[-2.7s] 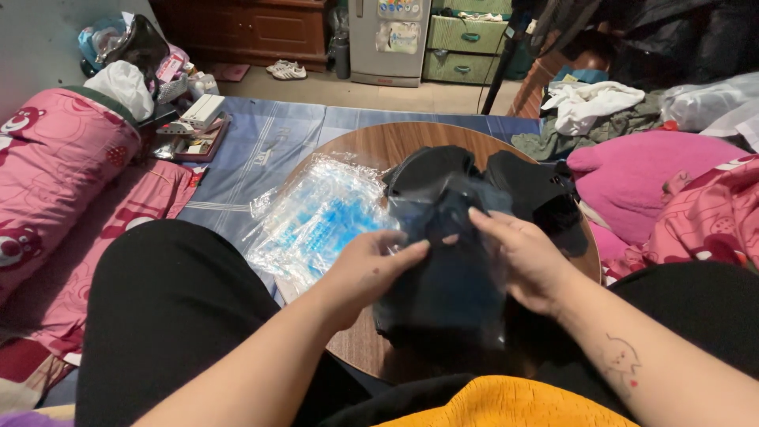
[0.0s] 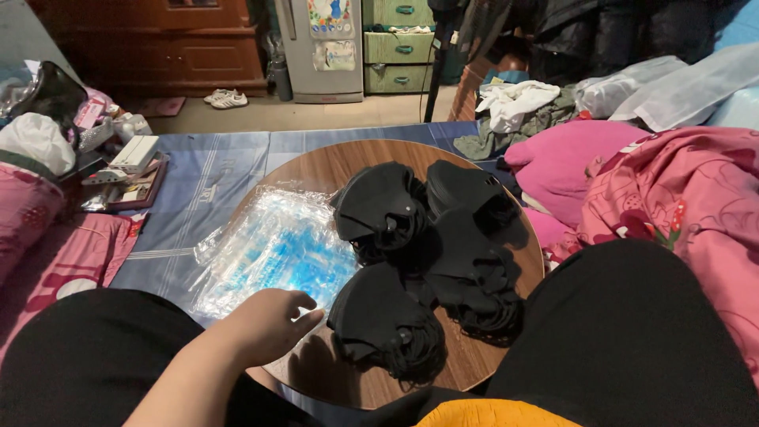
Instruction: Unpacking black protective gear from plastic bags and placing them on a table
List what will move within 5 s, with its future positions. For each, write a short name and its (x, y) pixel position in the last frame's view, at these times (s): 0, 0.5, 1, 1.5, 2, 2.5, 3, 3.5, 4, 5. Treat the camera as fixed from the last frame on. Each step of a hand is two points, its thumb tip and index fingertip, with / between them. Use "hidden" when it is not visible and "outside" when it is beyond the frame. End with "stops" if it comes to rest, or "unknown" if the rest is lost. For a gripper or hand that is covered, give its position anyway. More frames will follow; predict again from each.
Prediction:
black face mask: (465, 251) (465, 251) (465, 251) (449, 251) (461, 225) (379, 288) (345, 265) (298, 253) (306, 260) (374, 288)
black face mask: (374, 311) (374, 311) (374, 311) (374, 311) (374, 311) (373, 311) (373, 310) (373, 310) (399, 300) (381, 285)
left hand: (322, 314)/(314, 313) (325, 319)/(314, 322) (331, 327)/(322, 324) (334, 326)/(322, 328) (343, 269)/(346, 271) (371, 259)/(376, 288) (320, 238)/(330, 249) (278, 231)/(287, 241) (281, 246)/(290, 256) (370, 259)/(392, 262)

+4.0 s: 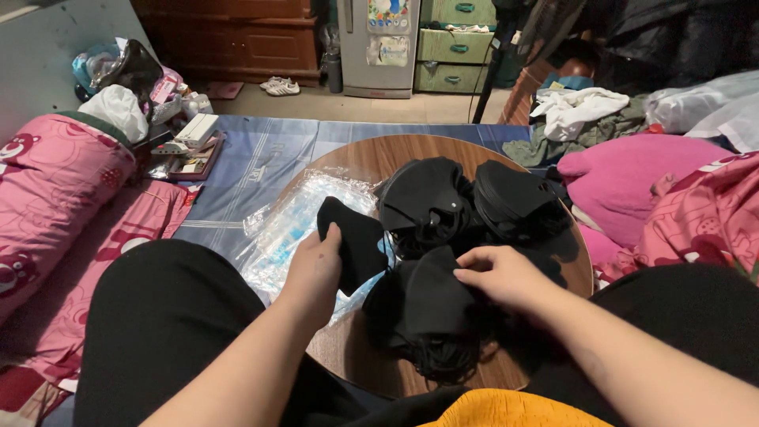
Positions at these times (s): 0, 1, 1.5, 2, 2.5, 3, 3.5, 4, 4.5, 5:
black face mask: (353, 241) (419, 275) (420, 272) (388, 240) (355, 231) (360, 234) (384, 246) (422, 271) (422, 273) (378, 236)
black face mask: (436, 294) (426, 273) (425, 271) hidden hidden hidden hidden hidden hidden hidden
black face mask: hidden hidden hidden hidden (408, 303) (428, 290) (431, 256) (426, 269) (424, 274) hidden
left hand: (332, 223)/(336, 236) (419, 246)/(438, 253) (418, 252)/(430, 257) (375, 224)/(381, 237) (335, 216)/(345, 228) (342, 224)/(348, 237) (379, 227)/(380, 240) (384, 223)/(432, 249) (417, 249)/(429, 255) (364, 222)/(370, 234)
right hand: (457, 275)/(456, 264) (439, 246)/(435, 236) (437, 250)/(435, 237) (431, 264)/(439, 273) (428, 288)/(448, 276) (443, 278)/(453, 270) (447, 226)/(441, 215) (433, 246)/(431, 226) (428, 253)/(426, 234) (432, 266)/(440, 272)

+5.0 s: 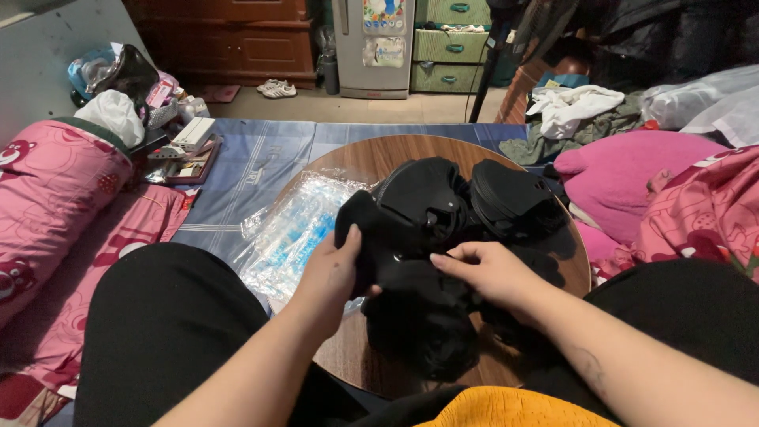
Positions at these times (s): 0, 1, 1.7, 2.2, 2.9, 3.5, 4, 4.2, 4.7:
black face mask: (374, 240) (345, 234) (382, 254) (413, 269) (411, 272) (379, 240) (346, 234) stops
black face mask: (417, 308) (429, 283) (417, 263) (417, 267) (413, 272) hidden hidden hidden hidden
black face mask: hidden hidden hidden hidden hidden hidden (406, 303) (407, 304) (426, 283)
left hand: (359, 225)/(366, 237) (326, 223)/(330, 235) (400, 230)/(415, 248) (395, 229)/(428, 245) (405, 243)/(420, 261) (366, 220)/(375, 242) (328, 221)/(339, 237) stops
right hand: (429, 268)/(437, 274) (457, 276)/(460, 264) (440, 242)/(432, 234) (434, 248)/(429, 240) (427, 258)/(425, 240) (435, 264)/(437, 257) (420, 309)/(441, 276) (428, 307)/(443, 276) (447, 270)/(450, 260)

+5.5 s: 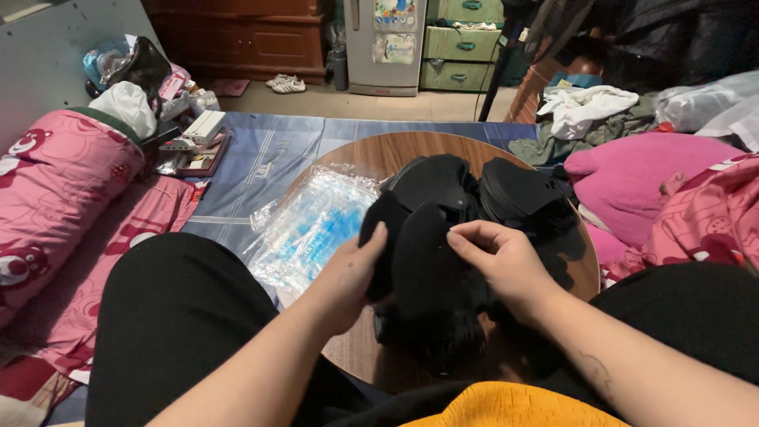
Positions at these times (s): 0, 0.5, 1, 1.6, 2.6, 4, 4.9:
black face mask: (382, 237) (424, 269) (419, 270) (424, 285) (360, 231) (387, 244) (422, 265)
black face mask: (427, 261) (429, 266) (422, 270) (424, 285) hidden hidden hidden
black face mask: hidden hidden hidden hidden (411, 299) (434, 268) (427, 263)
left hand: (392, 216)/(392, 239) (407, 220)/(423, 255) (431, 251)/(422, 273) (431, 263)/(430, 283) (346, 219)/(357, 240) (393, 220)/(396, 242) (402, 220)/(415, 254)
right hand: (451, 237)/(447, 232) (443, 242)/(440, 235) (432, 250)/(430, 228) (435, 252)/(418, 224) (424, 305)/(451, 283) (451, 241)/(443, 235) (449, 236)/(447, 229)

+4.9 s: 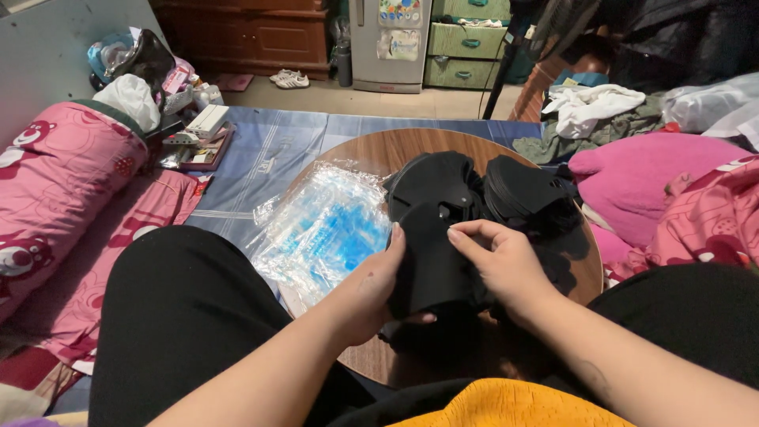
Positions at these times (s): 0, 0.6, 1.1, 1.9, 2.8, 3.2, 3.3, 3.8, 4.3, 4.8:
black face mask: (425, 263) (422, 266) (426, 282) (414, 257) (395, 231) (371, 227) (360, 226) (359, 228) (357, 227) (373, 234)
black face mask: (429, 261) (424, 266) (426, 282) hidden hidden hidden hidden hidden hidden hidden
black face mask: hidden hidden hidden hidden hidden (416, 300) (416, 300) (416, 300) (432, 270) (429, 239)
left hand: (405, 217)/(417, 252) (436, 241)/(428, 260) (443, 269)/(431, 285) (402, 223)/(404, 257) (381, 199)/(390, 229) (353, 206)/(365, 236) (342, 208)/(357, 237) (338, 211)/(355, 241) (339, 210)/(355, 241) (371, 205)/(378, 239)
right hand: (452, 235)/(450, 227) (440, 251)/(435, 227) (436, 257)/(418, 227) (441, 269)/(443, 251) (479, 233)/(466, 226) (472, 236)/(475, 228) (462, 255)/(469, 250) (430, 303)/(453, 271) (451, 274)/(462, 263) (456, 230)/(457, 215)

